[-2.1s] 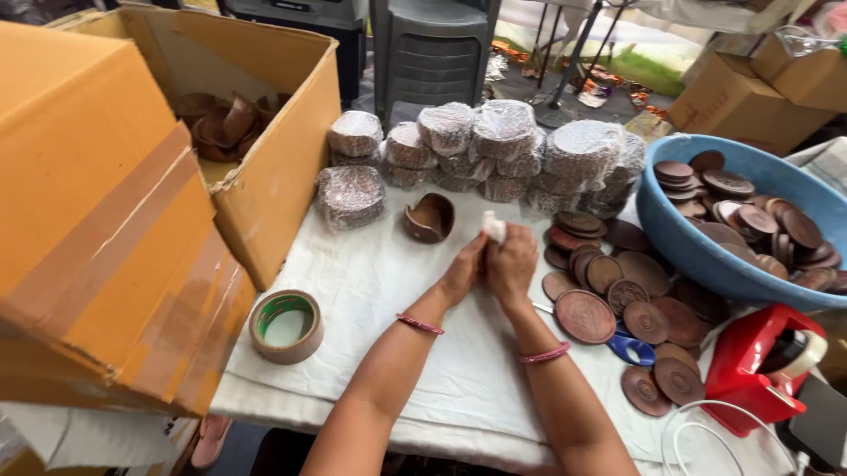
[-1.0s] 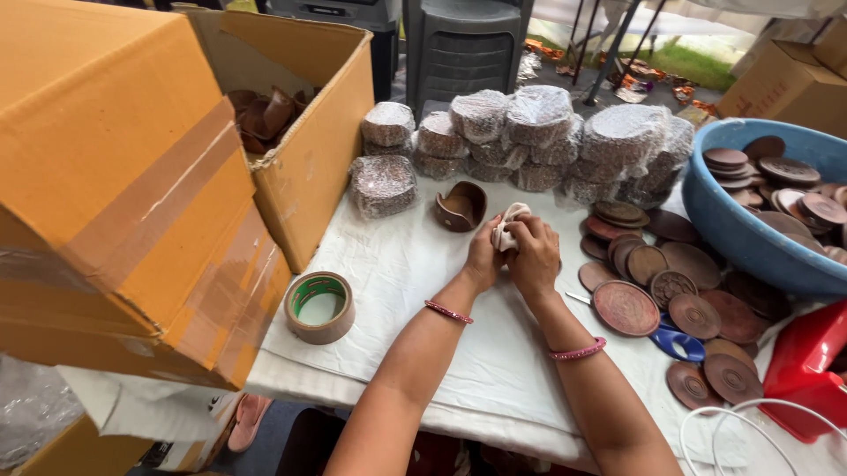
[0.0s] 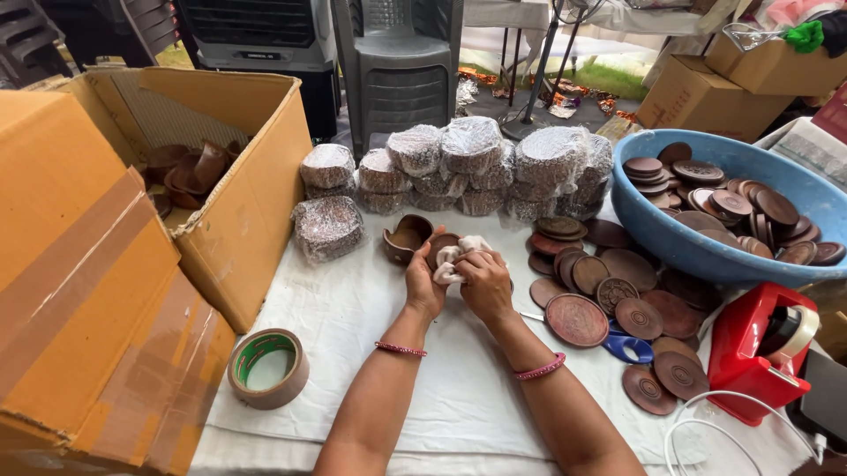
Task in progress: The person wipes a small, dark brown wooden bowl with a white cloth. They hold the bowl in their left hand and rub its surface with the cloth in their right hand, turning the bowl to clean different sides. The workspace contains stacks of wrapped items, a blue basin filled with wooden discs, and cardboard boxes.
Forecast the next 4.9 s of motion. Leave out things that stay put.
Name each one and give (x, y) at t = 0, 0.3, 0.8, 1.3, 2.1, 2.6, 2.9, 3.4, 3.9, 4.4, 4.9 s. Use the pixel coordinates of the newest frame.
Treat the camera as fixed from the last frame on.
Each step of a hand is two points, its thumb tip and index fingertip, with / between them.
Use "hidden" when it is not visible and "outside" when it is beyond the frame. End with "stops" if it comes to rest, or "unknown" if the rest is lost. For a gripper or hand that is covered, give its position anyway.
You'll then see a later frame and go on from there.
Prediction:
white cloth: (457, 258) (459, 249) (475, 247) (454, 263) (463, 240) (466, 253) (442, 267) (440, 260) (452, 263) (472, 256) (455, 269)
small dark brown wooden dish: (443, 249) (438, 263) (448, 264) (435, 250) (450, 260) (452, 257) (448, 252) (451, 253) (445, 254) (460, 258) (446, 258)
left hand: (423, 242)/(442, 224) (433, 246)/(456, 238) (443, 250)/(461, 231) (412, 242)/(428, 227) (440, 245)/(452, 227) (435, 244)/(457, 233) (430, 245)/(449, 234) (434, 246)/(459, 236) (428, 243)/(445, 231) (444, 245)/(462, 233) (427, 244)/(445, 233)
right hand: (465, 275)/(455, 267) (457, 276)/(441, 263) (465, 272)/(456, 250) (463, 277)/(461, 258) (461, 261)/(459, 246) (466, 263)/(471, 250) (445, 277)/(444, 266) (445, 277)/(442, 257) (451, 273)/(457, 266) (469, 261)/(479, 251) (454, 275)/(456, 267)

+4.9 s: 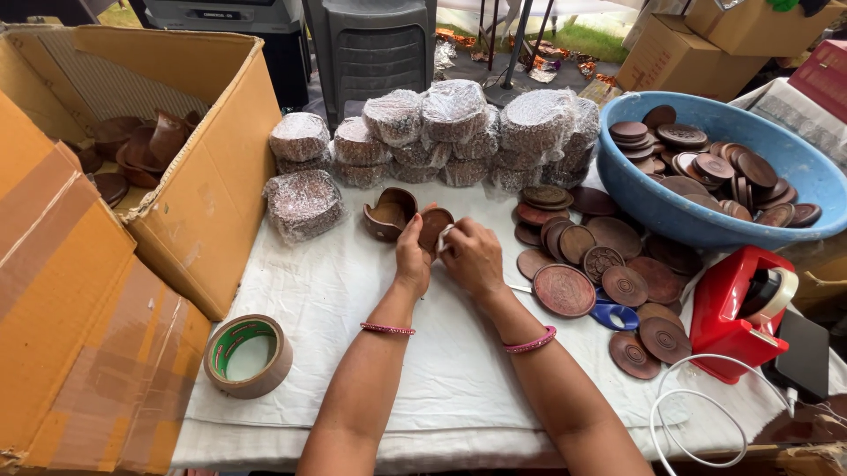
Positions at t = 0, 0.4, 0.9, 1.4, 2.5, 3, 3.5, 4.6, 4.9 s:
white cloth: (445, 239) (433, 231) (437, 230) (441, 228) (441, 232) (442, 225) (429, 233) (451, 213) (448, 214)
small dark brown wooden dish: (434, 229) (443, 223) (446, 227) (440, 239) (447, 220) (449, 214) (437, 217) (443, 231) (433, 231)
left hand: (414, 215)/(433, 202) (425, 218)/(445, 204) (428, 220)/(450, 210) (434, 222)/(454, 213) (437, 214)/(452, 200) (435, 211)/(451, 197) (420, 211)/(438, 198) (430, 213)/(435, 202) (416, 214)/(442, 201)
right hand: (443, 246)/(446, 238) (438, 251)/(434, 237) (439, 251)/(435, 235) (443, 243)/(443, 228) (445, 242)/(443, 229) (444, 242)/(442, 224) (435, 246)/(433, 235) (452, 226)/(457, 212) (433, 238)/(434, 221)

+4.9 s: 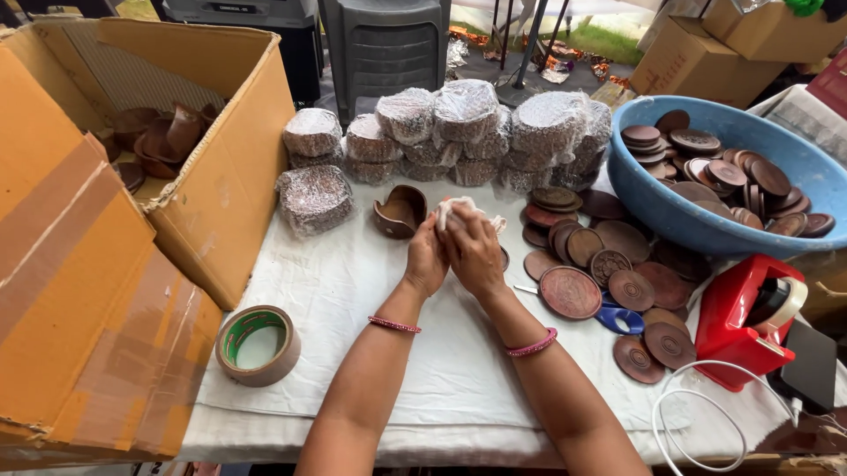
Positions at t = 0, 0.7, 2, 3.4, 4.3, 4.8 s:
white cloth: (459, 213) (446, 238) (439, 248) (458, 218) (456, 223) (476, 212)
small dark brown wooden dish: (445, 230) (399, 206) (408, 216) stops
small dark brown wooden dish: hidden hidden (561, 237) (448, 234) (438, 215) (449, 233)
smooth dark brown wooden disc: hidden hidden (574, 224) (567, 287) stops
left hand: (427, 212)/(453, 199) (421, 218)/(408, 205) (551, 236)/(550, 221) (441, 214)/(455, 206) (427, 209)/(445, 197) (438, 210)/(463, 200)
right hand: (444, 236)/(445, 220) (449, 243)/(447, 233) (447, 252)/(442, 242) (457, 246)/(455, 220) (447, 252)/(437, 231) (459, 236)/(461, 214)

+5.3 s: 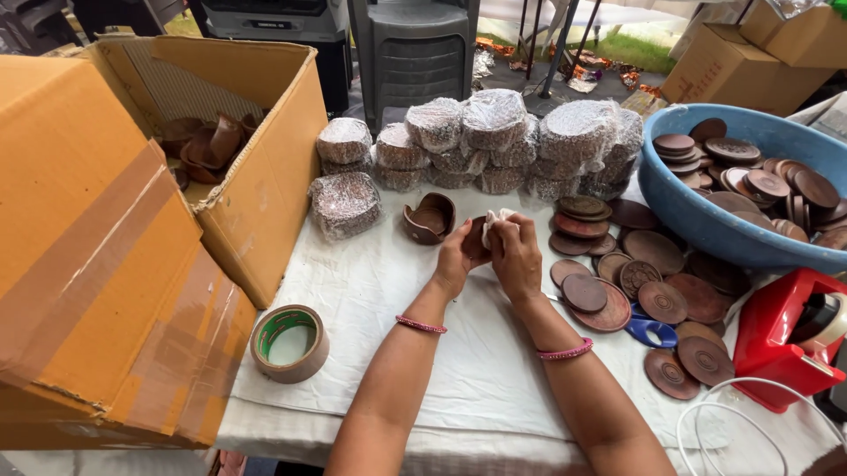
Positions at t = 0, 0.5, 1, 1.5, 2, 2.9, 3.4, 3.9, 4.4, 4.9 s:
white cloth: (496, 223) (489, 227) (491, 231) (480, 231) (478, 237) (463, 242) (478, 239) (480, 241) (487, 235) (485, 231)
left hand: (462, 221)/(484, 220) (457, 213)/(476, 202) (474, 221)/(492, 214) (452, 217)/(472, 206) (453, 222)/(473, 209) (458, 222)/(479, 217) (458, 220)/(486, 225) (464, 228)/(476, 222) (465, 228)/(486, 221) (459, 222)/(479, 213)
right hand: (487, 236)/(492, 227) (486, 236)/(489, 230) (492, 229)/(496, 222) (474, 243)/(479, 236) (471, 250)/(477, 242) (465, 253)/(468, 244) (479, 238)/(483, 230) stops

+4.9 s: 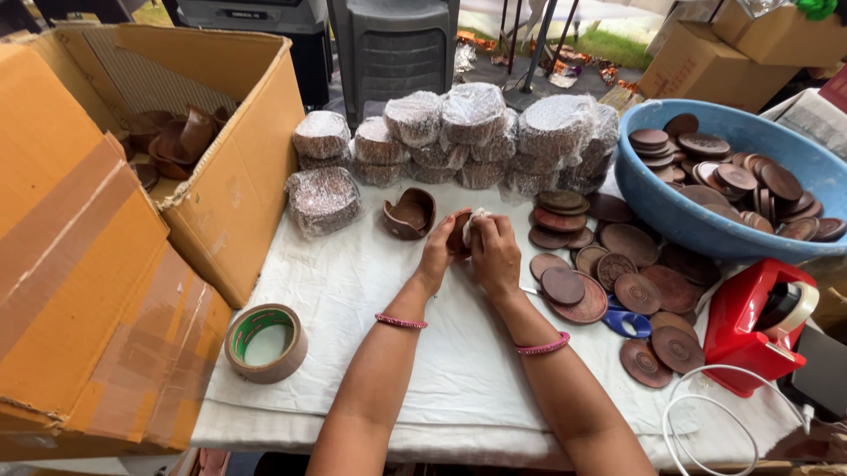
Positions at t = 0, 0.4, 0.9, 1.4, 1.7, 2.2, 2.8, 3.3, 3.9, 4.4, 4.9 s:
white cloth: (474, 225) (476, 227) (474, 229) (464, 230) (473, 232) (470, 230) (451, 237) (458, 235) (472, 237) (475, 233) (468, 241)
right hand: (470, 232)/(473, 220) (476, 228)/(477, 219) (477, 230)/(478, 222) (467, 241)/(467, 228) (474, 233)/(476, 224) (473, 237)/(474, 227) (455, 253)/(453, 241) (458, 240)/(458, 234) (472, 233)/(477, 229) (474, 229)/(481, 225) (471, 238)/(476, 232)

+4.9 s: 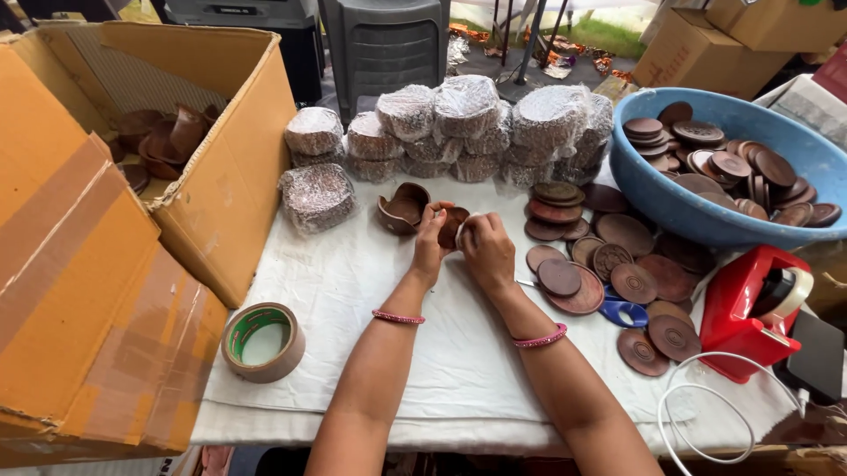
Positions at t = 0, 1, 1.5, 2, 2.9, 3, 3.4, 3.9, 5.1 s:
white cloth: (461, 234) (457, 224) (459, 229) (467, 228) (467, 226) (472, 214) (455, 220) (471, 218) (469, 212)
right hand: (464, 231)/(468, 225) (448, 239)/(444, 223) (455, 239)/(459, 232) (469, 227)/(471, 220) (465, 227)/(469, 219) (468, 218)/(475, 208) (454, 238)/(450, 227) (456, 238)/(450, 221) (465, 227)/(467, 216)

